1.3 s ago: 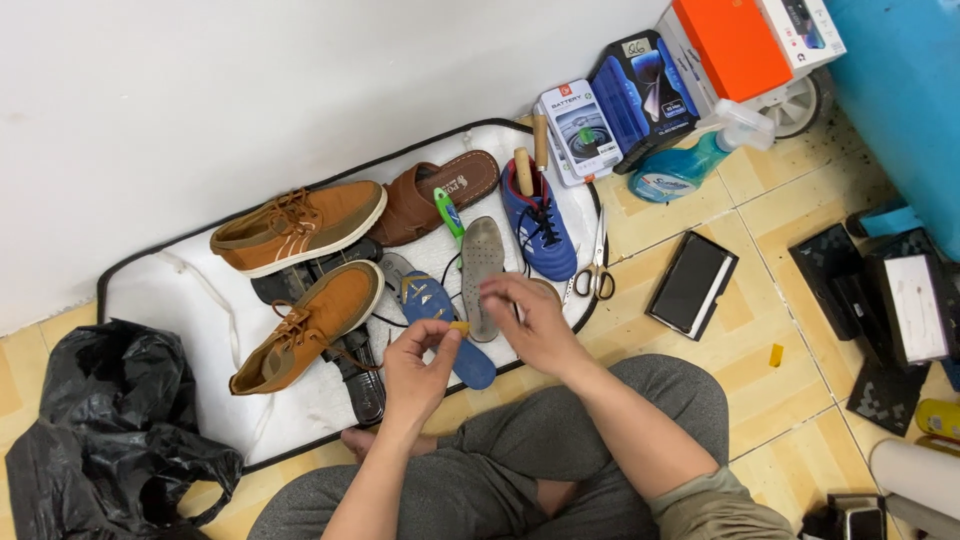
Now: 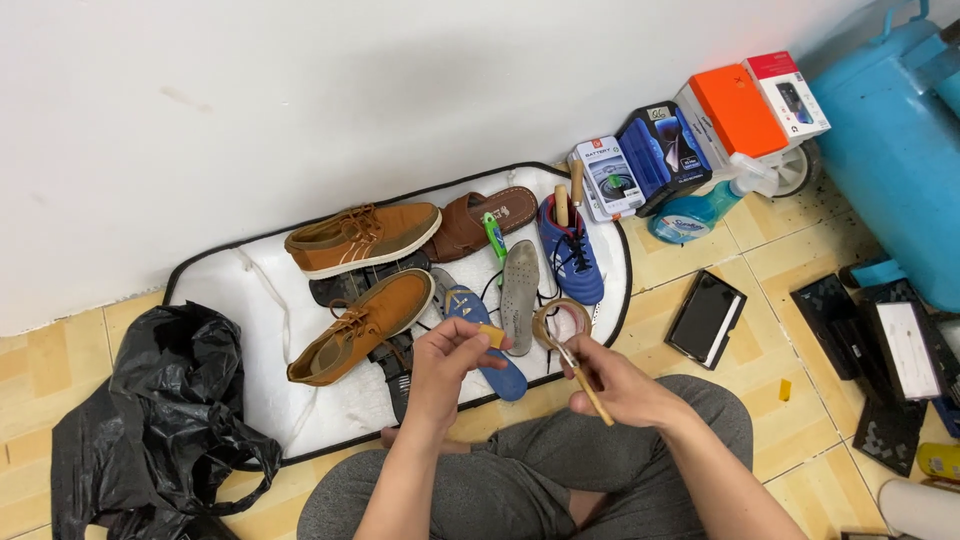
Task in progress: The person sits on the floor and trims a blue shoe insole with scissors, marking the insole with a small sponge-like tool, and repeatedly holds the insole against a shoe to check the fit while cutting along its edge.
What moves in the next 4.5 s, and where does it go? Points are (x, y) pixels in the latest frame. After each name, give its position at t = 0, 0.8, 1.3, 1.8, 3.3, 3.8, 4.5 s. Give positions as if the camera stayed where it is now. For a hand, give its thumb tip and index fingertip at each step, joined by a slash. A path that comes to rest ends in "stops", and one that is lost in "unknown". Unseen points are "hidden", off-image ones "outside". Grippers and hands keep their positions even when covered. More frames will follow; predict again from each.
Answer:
metal scissors with tan handles: (574, 369) (541, 388) (537, 382) (535, 382) (534, 379) (534, 378) (527, 381)
small yellow-brown patch: (492, 336) (494, 360) stops
left hand: (486, 337)/(484, 341) (488, 359)/(488, 358) stops
right hand: (567, 404)/(563, 368) (544, 414)/(561, 409) (546, 409)/(560, 405) (544, 407)/(560, 403) (546, 404)/(564, 401) (544, 404)/(562, 400) (536, 409)/(561, 405)

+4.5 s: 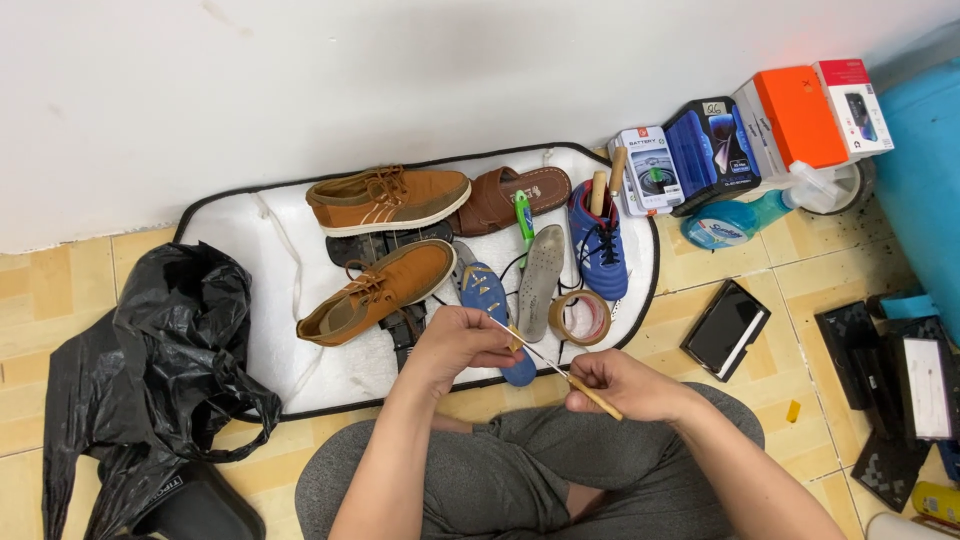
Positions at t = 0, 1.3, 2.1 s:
metal scissors with tan handles: (561, 374) (569, 349) (612, 269)
small yellow-brown patch: (514, 343) (513, 330) (543, 296)
left hand: (510, 341)/(508, 339) (512, 348)/(505, 335) (525, 332)/(512, 295)
right hand: (560, 402)/(584, 400) (545, 370)/(555, 350) (552, 295)/(580, 285)

